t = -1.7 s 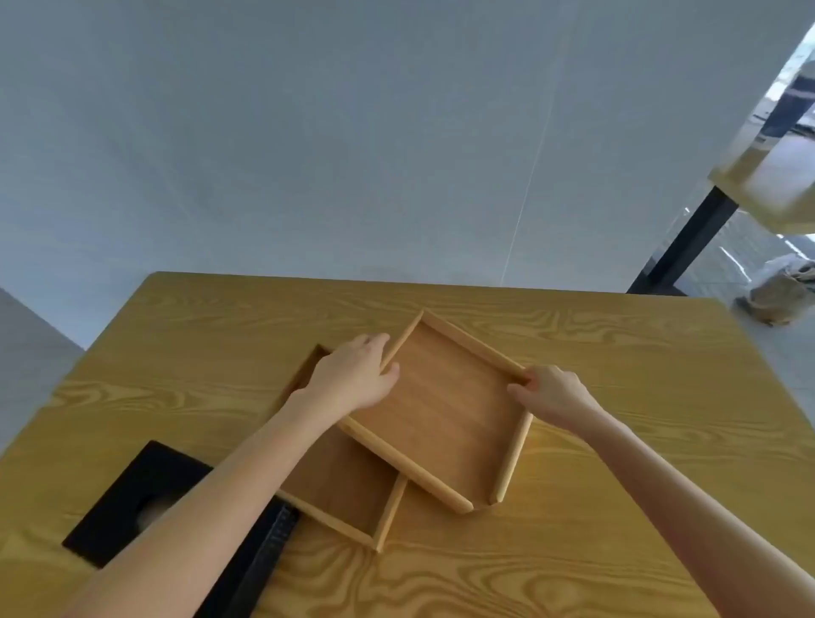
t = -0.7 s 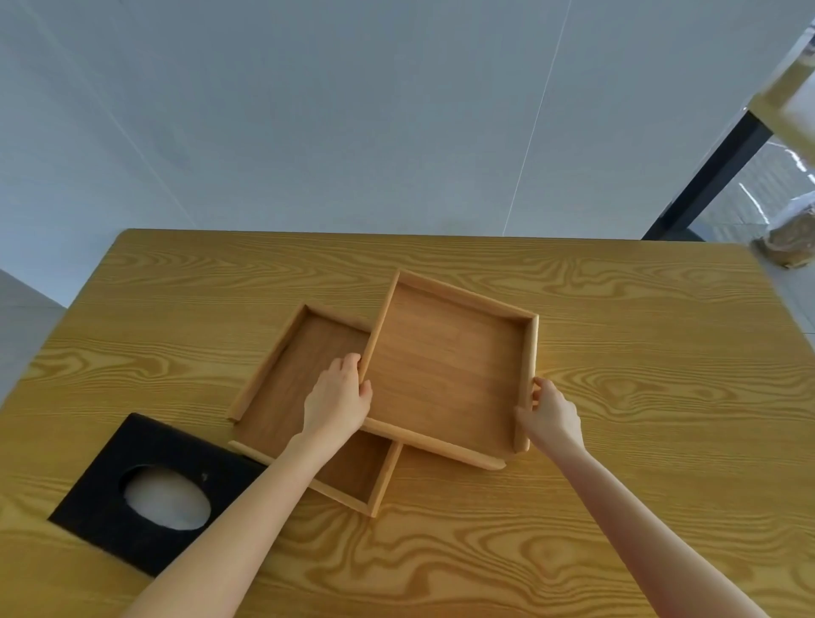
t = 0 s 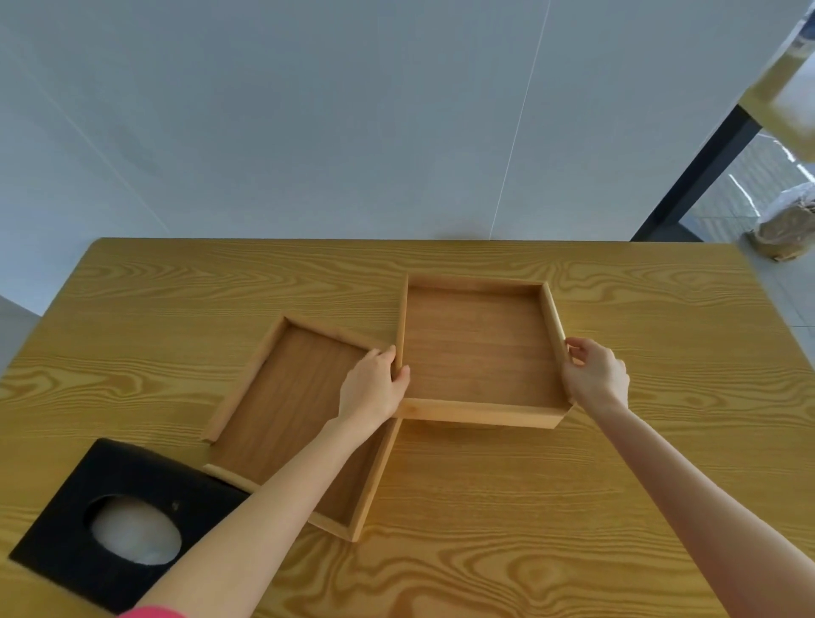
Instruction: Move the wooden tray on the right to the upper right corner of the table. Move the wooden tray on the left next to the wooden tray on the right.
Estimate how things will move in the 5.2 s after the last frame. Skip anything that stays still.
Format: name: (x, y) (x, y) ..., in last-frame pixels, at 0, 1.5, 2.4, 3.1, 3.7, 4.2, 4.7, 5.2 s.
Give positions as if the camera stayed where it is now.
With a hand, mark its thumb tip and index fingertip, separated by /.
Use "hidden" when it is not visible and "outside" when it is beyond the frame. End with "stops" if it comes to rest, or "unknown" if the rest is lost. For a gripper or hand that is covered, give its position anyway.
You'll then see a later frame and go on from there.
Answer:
square wooden tray: (480, 347) (444, 290) stops
square wooden tray: (306, 420) (306, 420) (306, 420) (306, 430) (250, 437) (232, 422) (243, 417) (257, 373)
left hand: (408, 358)/(392, 337) (376, 311)/(364, 292) (335, 328)/(321, 298) (231, 387)/(234, 380) (173, 419)/(172, 404) (188, 425)/(190, 384) (231, 504)/(252, 443) (258, 449)/(270, 400)
right hand: (567, 353)/(568, 335) (515, 299)/(515, 282) (443, 335)/(451, 312) (386, 430)/(412, 395) (329, 417)/(350, 387) (281, 430)/(303, 381) (256, 514)/(280, 455) (274, 450)/(301, 416)

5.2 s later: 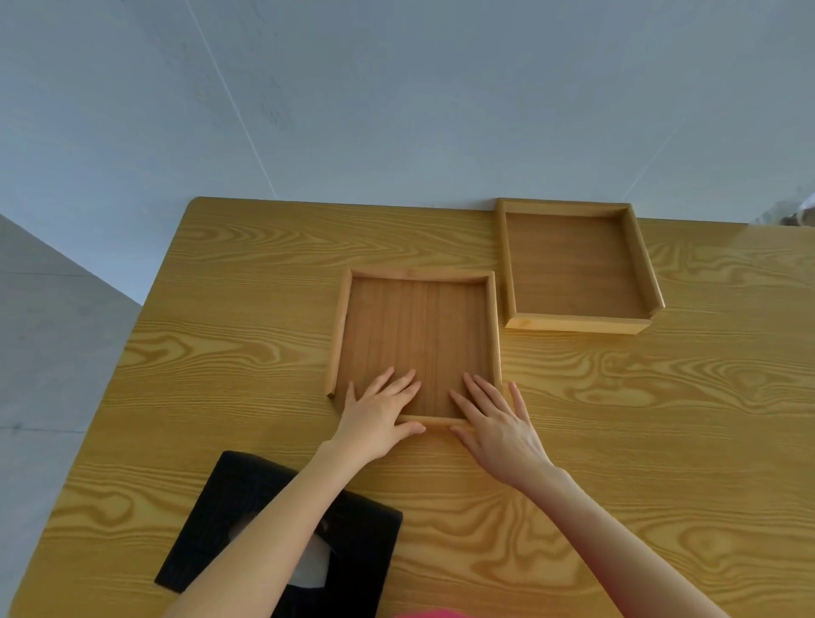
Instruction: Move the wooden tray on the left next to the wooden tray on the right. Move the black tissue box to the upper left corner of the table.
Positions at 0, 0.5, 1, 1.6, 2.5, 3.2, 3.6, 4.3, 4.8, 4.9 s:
square wooden tray: (415, 345) (427, 279) (429, 257) stops
black tissue box: (283, 548) (283, 548) (283, 548) (283, 548) (283, 548) (283, 548) (294, 548) (359, 481) (367, 467) (365, 467)
left hand: (426, 421)/(422, 372) (442, 343)/(436, 309) (440, 318)/(435, 286) (423, 313)/(440, 302) (418, 357)/(419, 321) (330, 513)/(340, 443) (313, 519)/(330, 461) (369, 448)/(371, 394) (367, 435)/(372, 386) (360, 434)/(363, 384)
right hand: (453, 423)/(454, 389) (468, 338)/(463, 311) (461, 311)/(461, 286) (471, 320)/(469, 292) (438, 347)/(439, 307) (314, 532)/(329, 460) (321, 543)/(320, 479) (384, 458)/(369, 404) (396, 444)/(383, 391) (397, 442)/(389, 389)

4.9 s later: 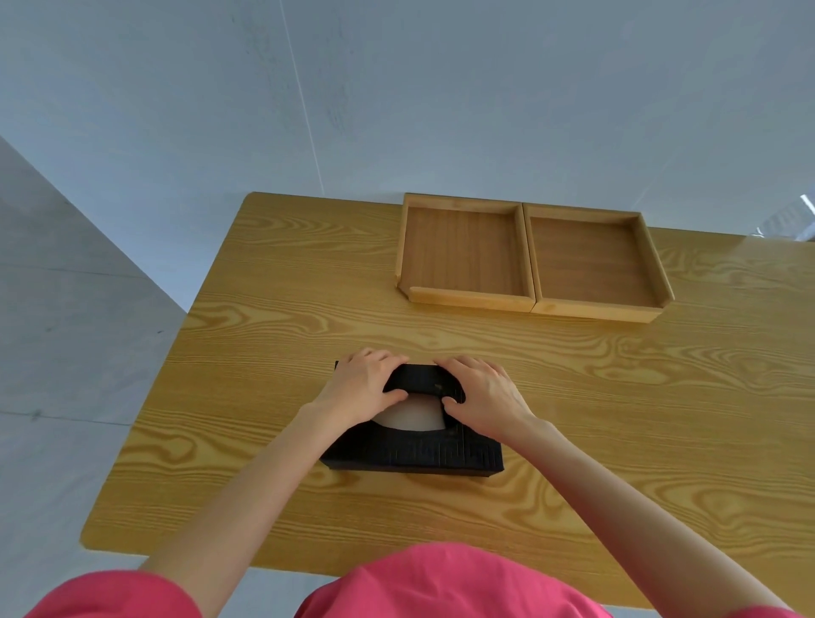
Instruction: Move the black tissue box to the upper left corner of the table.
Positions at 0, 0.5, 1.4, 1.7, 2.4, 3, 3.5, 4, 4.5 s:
black tissue box: (411, 415) (414, 414) (393, 344) (366, 294) (326, 251) (327, 249) (326, 251) (300, 219) (294, 210)
left hand: (409, 385)/(410, 345) (380, 395)/(336, 342) (352, 325)/(310, 275) (322, 269)/(281, 224) (290, 217)/(261, 187) (294, 212)/(275, 187) (306, 236)/(289, 233) (280, 227)/(271, 185) (272, 217)/(265, 176)
right hand: (442, 391)/(435, 348) (455, 406)/(490, 369) (432, 331)/(458, 322) (397, 270)/(425, 260) (350, 222)/(379, 218) (346, 222)/(373, 189) (353, 270)/(360, 223) (323, 230)/(328, 186) (315, 225)/(321, 181)

